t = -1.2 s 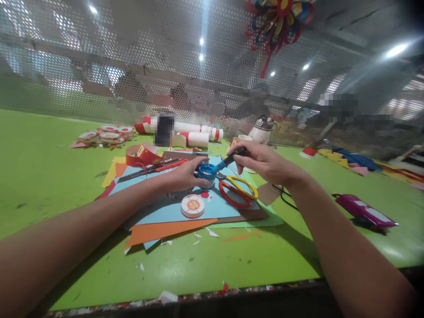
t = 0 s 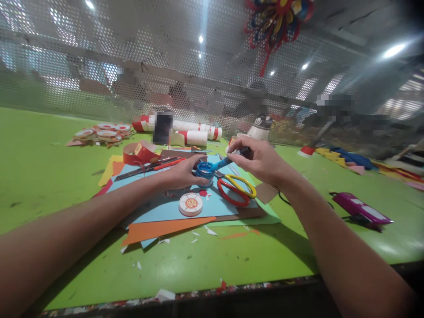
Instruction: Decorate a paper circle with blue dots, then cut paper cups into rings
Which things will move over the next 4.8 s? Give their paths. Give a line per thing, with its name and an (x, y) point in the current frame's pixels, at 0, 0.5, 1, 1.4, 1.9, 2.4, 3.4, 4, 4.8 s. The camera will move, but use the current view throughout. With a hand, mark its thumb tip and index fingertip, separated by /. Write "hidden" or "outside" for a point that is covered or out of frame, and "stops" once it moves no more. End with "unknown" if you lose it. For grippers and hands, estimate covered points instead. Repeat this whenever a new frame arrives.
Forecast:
black marker with blue paint-covered tip: (231, 158) (230, 159) (227, 159) (230, 160) (229, 161) (228, 160) (233, 161) (239, 159) (266, 130)
left hand: (209, 182)/(209, 159) (210, 183)/(210, 159) (209, 183)/(209, 159) (209, 183)/(208, 159) (209, 183)/(208, 159) (209, 183)/(209, 158) (210, 183)/(210, 159) (210, 183)/(209, 159) (181, 174)/(188, 158)
right hand: (229, 156)/(230, 156) (228, 159)/(227, 161) (225, 159)/(225, 157) (232, 163)/(230, 158) (230, 167)/(226, 164) (227, 160)/(226, 162) (236, 164)/(233, 163) (243, 162)/(239, 161) (268, 117)/(280, 130)

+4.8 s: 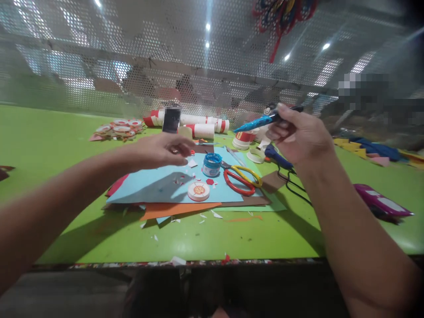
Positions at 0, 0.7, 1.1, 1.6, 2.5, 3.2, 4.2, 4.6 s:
black marker with blue paint-covered tip: (270, 118) (245, 146) (233, 159) (222, 173) (215, 177) stops
white paper circle with orange print: (199, 190) (199, 191) (200, 198) (201, 203) stops
left hand: (188, 164)/(195, 149) (201, 199)/(206, 170) (203, 207)/(207, 173) (202, 209)/(209, 171) stops
right hand: (272, 106)/(285, 118) (247, 127)/(257, 140) (232, 147)/(235, 154) (218, 172)/(220, 171) (212, 176)/(214, 176) (210, 176)/(213, 176) (213, 170)/(217, 171) (212, 172)/(214, 175)

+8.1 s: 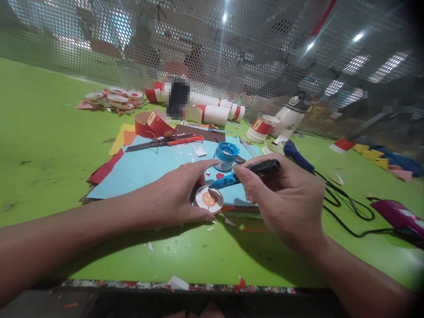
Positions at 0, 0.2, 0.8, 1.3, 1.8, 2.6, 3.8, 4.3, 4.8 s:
black marker with blue paint-covered tip: (242, 175) (241, 176) (240, 177) (239, 178) (254, 175) (239, 176) (244, 174) (240, 176) (238, 176)
right hand: (235, 169)/(243, 175) (234, 169)/(241, 174) (231, 170)/(238, 176) (230, 172)/(238, 178) (250, 161)/(255, 172) (235, 168)/(240, 173) (239, 165)/(246, 175) (235, 168)/(242, 175) (231, 168)/(238, 174)

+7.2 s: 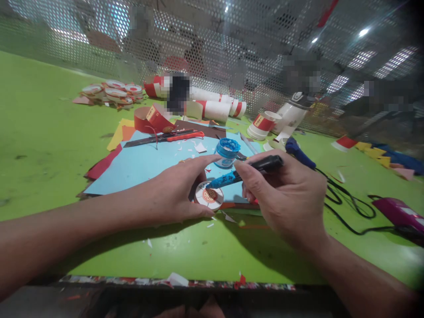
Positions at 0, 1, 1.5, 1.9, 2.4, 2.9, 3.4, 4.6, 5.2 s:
black marker with blue paint-covered tip: (242, 173) (242, 174) (244, 172) (242, 173) (260, 163) (258, 163) (269, 162) (238, 175) (238, 174)
right hand: (235, 164)/(246, 174) (237, 163)/(246, 174) (238, 162)/(248, 173) (235, 163)/(246, 175) (255, 149)/(261, 163) (259, 145)/(264, 163) (270, 141)/(274, 160) (231, 166)/(239, 172) (232, 166)/(240, 172)

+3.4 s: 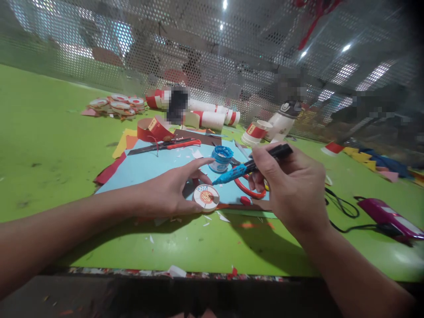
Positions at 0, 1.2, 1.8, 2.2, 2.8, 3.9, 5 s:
black marker with blue paint-covered tip: (252, 166) (228, 177) stops
right hand: (252, 149)/(256, 164) (222, 170)/(230, 175) (223, 170)/(230, 175) (221, 171)/(228, 176) (221, 170)/(229, 176) stops

